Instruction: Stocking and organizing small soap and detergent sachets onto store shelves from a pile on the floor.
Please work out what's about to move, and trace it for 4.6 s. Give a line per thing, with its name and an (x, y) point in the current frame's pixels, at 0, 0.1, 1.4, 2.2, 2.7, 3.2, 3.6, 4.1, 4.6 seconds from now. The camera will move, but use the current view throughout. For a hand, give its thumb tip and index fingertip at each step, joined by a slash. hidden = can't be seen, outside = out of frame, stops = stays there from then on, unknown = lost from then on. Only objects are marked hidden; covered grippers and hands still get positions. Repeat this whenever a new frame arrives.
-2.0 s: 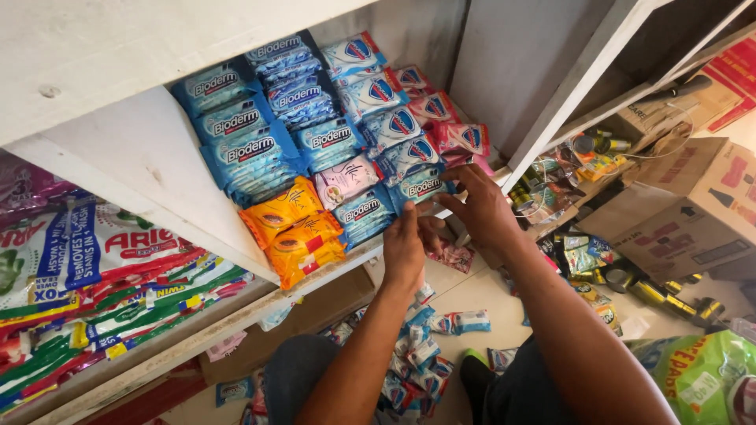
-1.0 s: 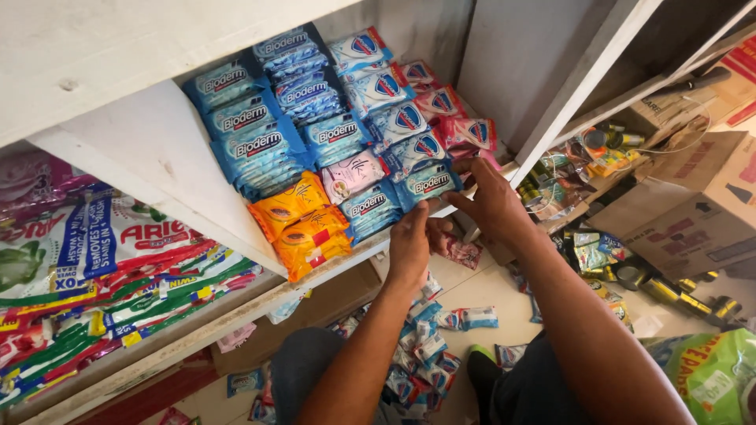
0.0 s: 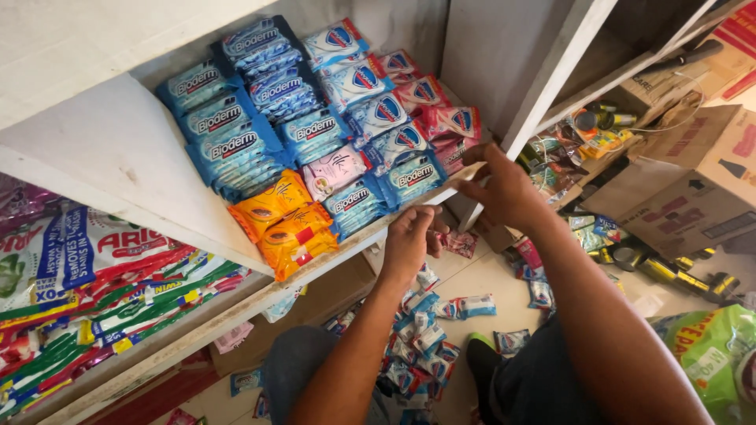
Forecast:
blue Bioderm soap sachet: hidden hidden (569, 258) (569, 258) (569, 258) (569, 258) (553, 264) (563, 237) (538, 269)
dark blue Safeguard soap sachet: hidden hidden (540, 258) (548, 225) stops
pair of white Safeguard sachets: hidden hidden (545, 258) (545, 258) (545, 258) (545, 258) (524, 271) (487, 292) (487, 292)
pale teal Bioderm soap sachet: hidden hidden (564, 243) (564, 243) (564, 243) (564, 243) (564, 243) (549, 267) (536, 290)
left hand: (428, 210)/(439, 213) (433, 215)/(443, 221) (448, 302)/(445, 303) (448, 315)/(445, 316) (427, 309)/(427, 312) (417, 307)/(417, 311) (420, 305)/(420, 309) (417, 308)/(419, 312) (427, 310)/(429, 313)
right hand: (457, 186)/(470, 160) (477, 179)/(488, 166) (523, 314)/(525, 314) (517, 325)/(519, 325) (552, 308)/(562, 304) (515, 317)/(521, 315) (518, 296)/(536, 287) (538, 263)/(545, 251) (506, 306)/(511, 297)

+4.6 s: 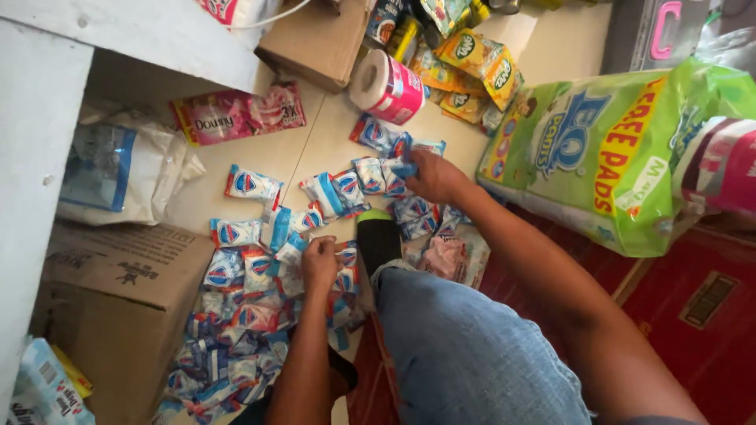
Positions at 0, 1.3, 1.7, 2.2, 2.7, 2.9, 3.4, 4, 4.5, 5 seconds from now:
blue Bioderm soap sachet: (404, 169) (496, 77) (463, 123) (425, 171) (410, 185) (395, 208) (347, 334) outside outside outside
blue Bioderm soap sachet: hidden (406, 96) (406, 96) (405, 101) (375, 152) stops
toilet roll in pink wrapper: (387, 87) (536, 32) (590, 47) stops
blue and red Safeguard sachet: (377, 133) (377, 133) (377, 133) (353, 101) (366, 185) (372, 220) hidden hidden hidden hidden
white Safeguard soap sachet: hidden (379, 86) (379, 86) (375, 95) (335, 168) (329, 179) hidden hidden hidden hidden
left hand: (330, 240)/(336, 238) (324, 231)/(330, 231) (338, 218)/(339, 218) (400, 138)/(398, 105) (364, 203)/(364, 183) (365, 236)/(356, 206) (315, 292)/(323, 290) outside outside outside
right hand: (406, 182)/(408, 160) (502, 64)/(517, 67) (452, 135)/(475, 125) (429, 178)/(443, 150) (404, 197)/(408, 177) (394, 214)/(396, 192) (372, 231)/(376, 236) outside outside outside

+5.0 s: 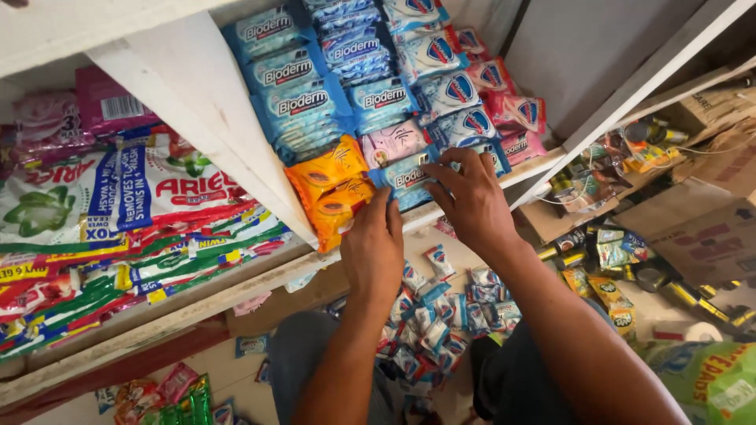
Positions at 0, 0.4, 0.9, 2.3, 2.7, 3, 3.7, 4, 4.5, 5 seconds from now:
blue Bioderm soap sachet: (524, 291) (524, 291) (524, 291) (524, 291) (524, 291) (524, 291) (523, 265) (513, 265) (500, 285) (501, 291)
left hand: (395, 204)/(385, 189) (366, 207)/(352, 198) (371, 207)/(359, 201) (445, 250)/(431, 245) (453, 250)/(443, 245) (464, 250)/(455, 246) (477, 297)/(475, 298) (490, 302)/(487, 303) (488, 274)/(484, 279) (493, 275)/(481, 282)
right hand: (429, 188)/(426, 167) (427, 192)/(423, 169) (416, 193)/(413, 168) (430, 189)/(432, 163) (543, 174)/(539, 168) (607, 221)/(598, 220) (521, 274)/(520, 261) (506, 278)/(505, 268) (520, 278)/(512, 291) (526, 280)/(523, 272)

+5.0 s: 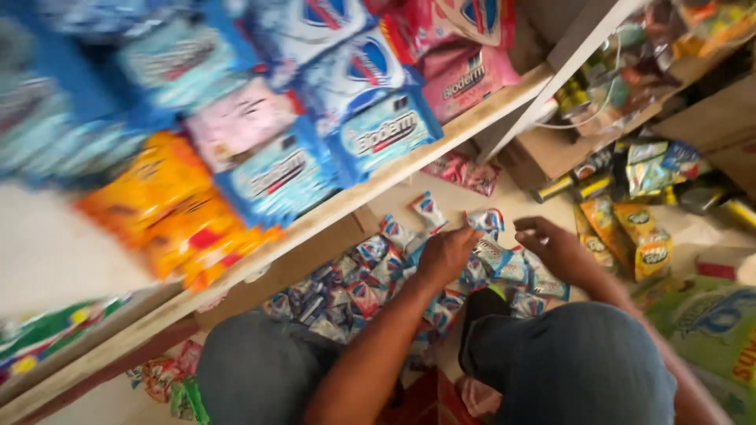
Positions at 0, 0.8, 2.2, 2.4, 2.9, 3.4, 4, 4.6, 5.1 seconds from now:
blue Bioderm soap sachet: (489, 253) (409, 157) (377, 126) (374, 125) (365, 129) (375, 119) stops
left hand: (480, 234)/(468, 241) (379, 173)/(397, 194) (379, 185)/(375, 167) (381, 186)/(373, 160) (361, 168)/(347, 128) (363, 157)/(341, 113) (372, 165)/(342, 114) (376, 163)/(343, 119) (371, 160)/(338, 121)
right hand: (520, 239)/(518, 227) (480, 133)/(469, 139) (411, 144)/(422, 98) (408, 141)/(420, 95) (394, 153)/(399, 104) (403, 134)/(410, 91) (420, 144)/(430, 62) (416, 166)/(438, 71) (411, 155)/(431, 79)

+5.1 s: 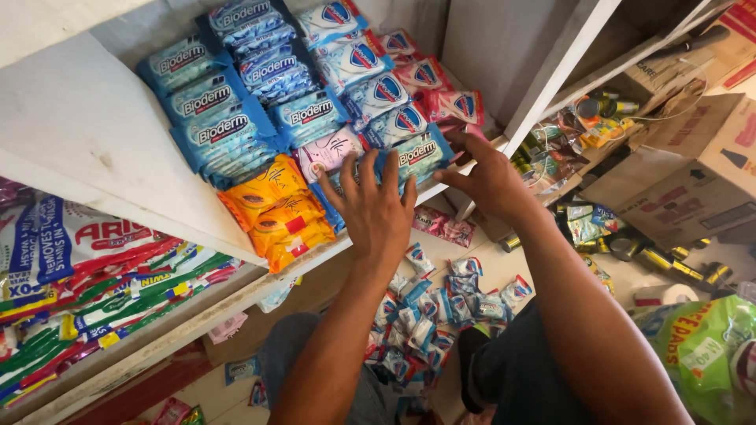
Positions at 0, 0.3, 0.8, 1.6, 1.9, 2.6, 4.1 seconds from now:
pink Safeguard soap sachet: (455, 106) (455, 106) (455, 106) (455, 106) (455, 106) (459, 110) (433, 116)
left hand: (412, 181)/(393, 156) (412, 187)/(396, 159) (412, 195)/(396, 167) (450, 221)/(446, 201) (459, 245)/(456, 231) (467, 250)/(462, 239) (460, 236)/(452, 226)
right hand: (436, 177)/(443, 132) (435, 126)/(427, 94) (405, 114)/(385, 85) (463, 170)/(458, 158) (494, 211)/(495, 206) (479, 145)/(475, 124) (443, 92)/(448, 71)

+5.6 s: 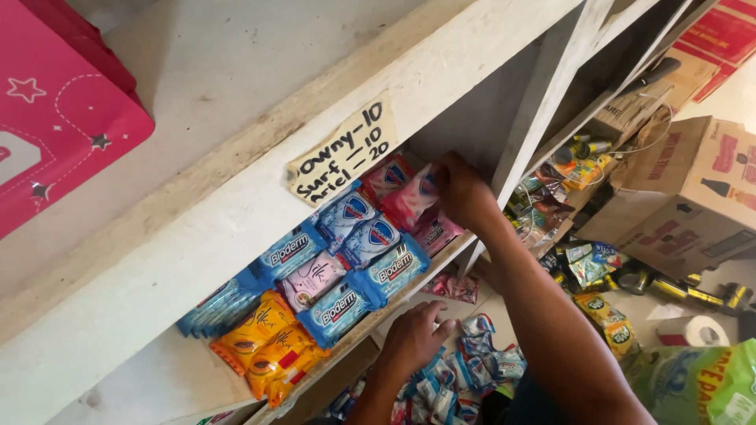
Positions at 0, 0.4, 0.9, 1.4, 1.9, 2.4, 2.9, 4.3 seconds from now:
pink Safeguard soap sachet: (416, 195) (387, 174) (384, 173) (385, 172) (385, 172) (385, 172) hidden hidden
pink Safeguard soap sachet: hidden (400, 205) (400, 205) (404, 204) (407, 196) (395, 180) (394, 160) hidden
right hand: (436, 173)/(435, 168) (395, 162)/(406, 153) (387, 169)/(400, 155) (427, 208)/(426, 202) (422, 180)/(429, 177) (409, 197)/(413, 165) (413, 157)/(417, 139) (398, 150)/(406, 124)

